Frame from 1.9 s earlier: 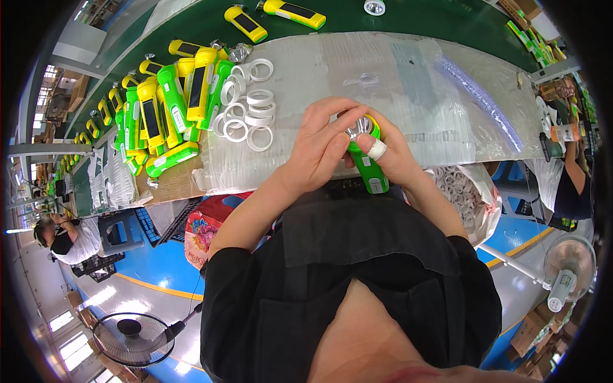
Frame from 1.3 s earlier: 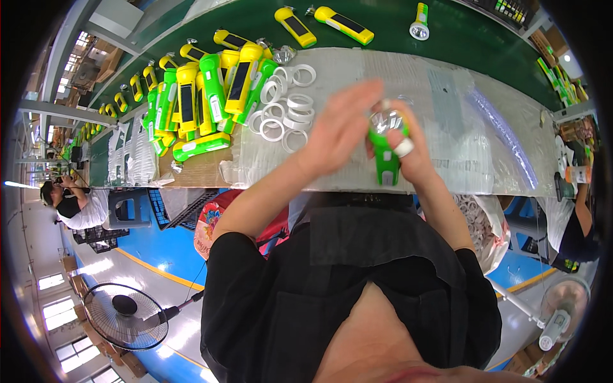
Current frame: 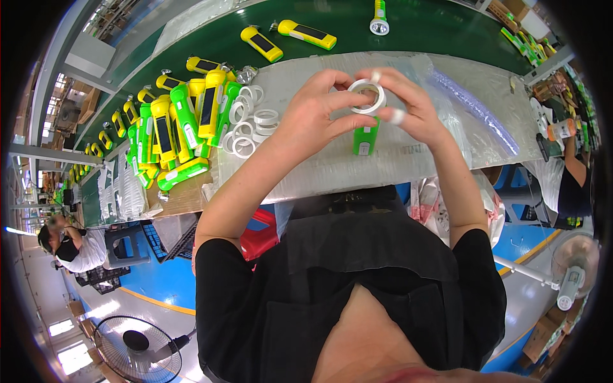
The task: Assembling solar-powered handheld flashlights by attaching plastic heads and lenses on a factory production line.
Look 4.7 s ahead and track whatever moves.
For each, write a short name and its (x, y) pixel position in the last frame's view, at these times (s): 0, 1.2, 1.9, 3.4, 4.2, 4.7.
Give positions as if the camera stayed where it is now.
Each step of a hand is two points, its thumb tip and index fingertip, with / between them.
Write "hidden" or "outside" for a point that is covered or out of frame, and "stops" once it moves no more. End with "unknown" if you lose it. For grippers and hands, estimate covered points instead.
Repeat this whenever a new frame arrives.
green and yellow solar flashlight: (365, 129) (371, 133) (385, 66) (435, 20) stops
green and yellow solar flashlight: (307, 34) (307, 34) (307, 34) (355, 179) (386, 155) hidden
white plastic head ring: (365, 96) (390, 94) hidden hidden hidden hidden
left hand: (368, 123)/(369, 99) (393, 120)/(389, 95) (372, 86)/(373, 66) (344, 139)/(357, 131) (354, 115)/(349, 91) (359, 126)/(353, 101)
right hand: (378, 109)/(366, 76) (390, 97)/(399, 84) (401, 52)/(398, 50) (342, 149)/(331, 141) (384, 120)/(369, 113) unknown

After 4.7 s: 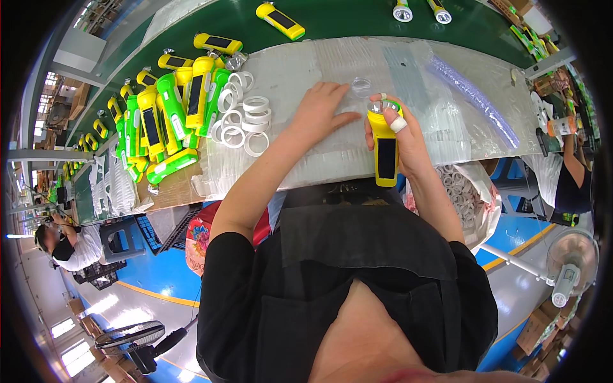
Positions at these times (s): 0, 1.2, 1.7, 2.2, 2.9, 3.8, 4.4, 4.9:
green and yellow solar flashlight: hidden (347, 109) (341, 106) (342, 111) (359, 115) (358, 118) (361, 118) (371, 54)
white plastic head ring: (245, 79) hidden (255, 58) (325, 74) (369, 84) (376, 75) (381, 78) hidden
clear round lens: (347, 100) (353, 79) (338, 81) hidden hidden hidden hidden hidden
left hand: (353, 113)/(347, 87) (279, 65)/(269, 41) (266, 73)/(259, 64) (330, 106)/(330, 79) (374, 109)/(364, 81) (381, 103)/(372, 78) (384, 107)/(380, 77) (375, 87)/(369, 66)

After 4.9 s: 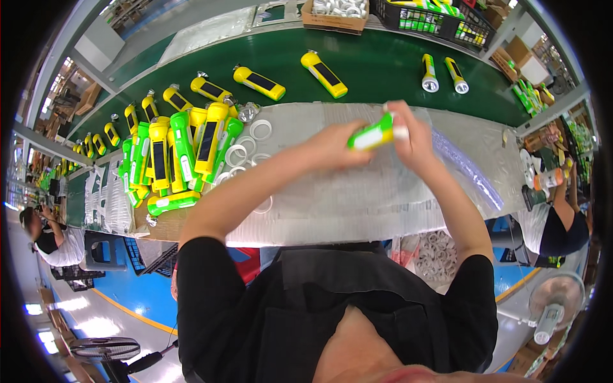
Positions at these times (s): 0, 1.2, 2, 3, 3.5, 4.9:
green and yellow solar flashlight: (375, 134) (420, 88) stops
green and yellow solar flashlight: (324, 74) (348, 247) (367, 249) (376, 234) (342, 215) (355, 209)
white plastic head ring: (261, 129) (261, 129) (261, 129) (261, 129) (261, 129) (358, 153)
clear round lens: hidden hidden hidden (366, 193) (345, 175) hidden
left hand: (374, 162)/(371, 138) (343, 169)/(352, 160) (359, 207)/(371, 185) (356, 196)/(370, 175) (334, 179)/(347, 161) (354, 185)/(356, 155)
right hand: (391, 119)/(385, 110) (346, 216)/(323, 207) (363, 203)/(351, 186) (367, 193)/(355, 181) (342, 179)/(332, 161) (367, 164)/(368, 140)

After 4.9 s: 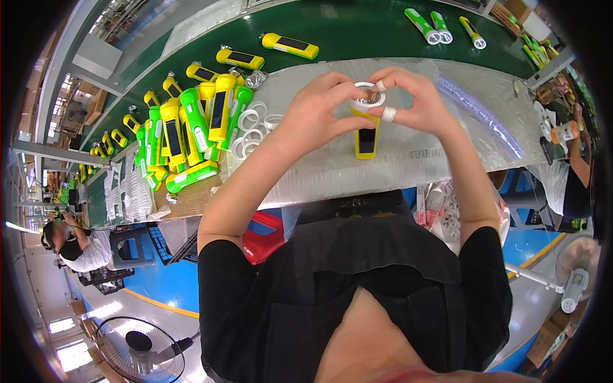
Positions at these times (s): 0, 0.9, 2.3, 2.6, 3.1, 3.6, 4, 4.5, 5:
green and yellow solar flashlight: (366, 129) (374, 149) (401, 11) (423, 23) stops
green and yellow solar flashlight: (290, 46) (290, 46) (299, 42) (314, 42) (372, 140) (368, 180) (380, 183) (409, 163) (386, 163)
white plastic head ring: (367, 95) (383, 102) hidden hidden hidden hidden hidden hidden hidden
clear round lens: hidden hidden hidden hidden hidden hidden hidden (370, 108) (376, 133)
left hand: (368, 127)/(365, 96) (389, 119)/(379, 97) (340, 44)/(325, 41) (336, 44)/(330, 44) (331, 79)/(327, 65) (352, 120)/(364, 110) (379, 157)/(390, 136) (375, 117)/(368, 94) (365, 136)/(379, 113)
right hand: (377, 104)/(375, 81) (382, 120)/(386, 95) (416, 22)/(425, 23) (372, 35)/(375, 38) (366, 104)/(350, 106) (361, 161)/(342, 155) (367, 146)/(353, 138) (414, 125)/(400, 119) (375, 134)/(365, 123)

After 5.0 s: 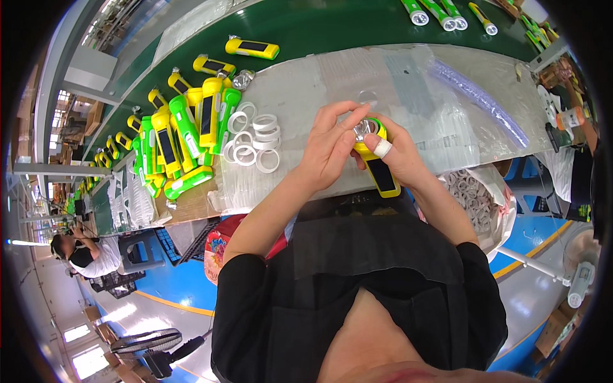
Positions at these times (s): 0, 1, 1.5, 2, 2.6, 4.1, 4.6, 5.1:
green and yellow solar flashlight: (377, 161) (337, 121) (340, 126) (356, 128) (360, 128) (350, 48) (421, 10) (421, 10)
green and yellow solar flashlight: (252, 48) (252, 48) (252, 48) (252, 48) (252, 48) (252, 48) (300, 31) (357, 157)
white plastic head ring: (246, 111) (283, 94) (321, 91) (359, 96) (369, 86) hidden hidden hidden
clear round lens: (365, 129) (332, 95) hidden hidden hidden hidden hidden hidden
left hand: (353, 134)/(367, 108) (287, 109)/(283, 100) (328, 118)/(325, 95) (368, 120)/(358, 92) (378, 115)/(364, 90) (344, 60)/(325, 32) (326, 44)/(316, 37) (346, 93)/(343, 72)
right hand: (364, 131)/(353, 119) (325, 101)/(319, 83) (330, 98)/(322, 74) (375, 106)/(362, 82) (368, 100)/(378, 75) (371, 27)/(368, 26) (357, 29)/(363, 31) (347, 140)/(337, 132)

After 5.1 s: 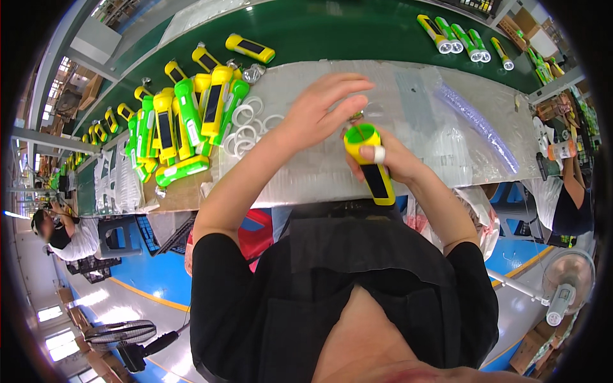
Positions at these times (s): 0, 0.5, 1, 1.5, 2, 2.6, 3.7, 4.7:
green and yellow solar flashlight: (371, 165) (369, 186) (405, 178) (391, 169) (351, 176) (352, 130) (368, 140) (365, 147)
white plastic head ring: (274, 124) (274, 124) (274, 124) (274, 124) (274, 124) (302, 81) (374, 107) hidden
clear round lens: hidden hidden hidden (382, 131) (368, 118) (350, 102) hidden hidden
left hand: (363, 103)/(363, 83) (363, 149)/(380, 139) (375, 117)/(371, 96) (372, 135)/(379, 108) (343, 146)/(356, 126) (304, 99)/(301, 95) (381, 131)/(372, 105) (390, 125)/(383, 100)
right hand: (358, 147)/(344, 139) (354, 147)/(345, 135) (412, 136)/(395, 129) (389, 132)/(375, 125) (344, 142)/(330, 127) (341, 105)/(338, 89) (390, 120)/(373, 95) (372, 98)/(388, 87)

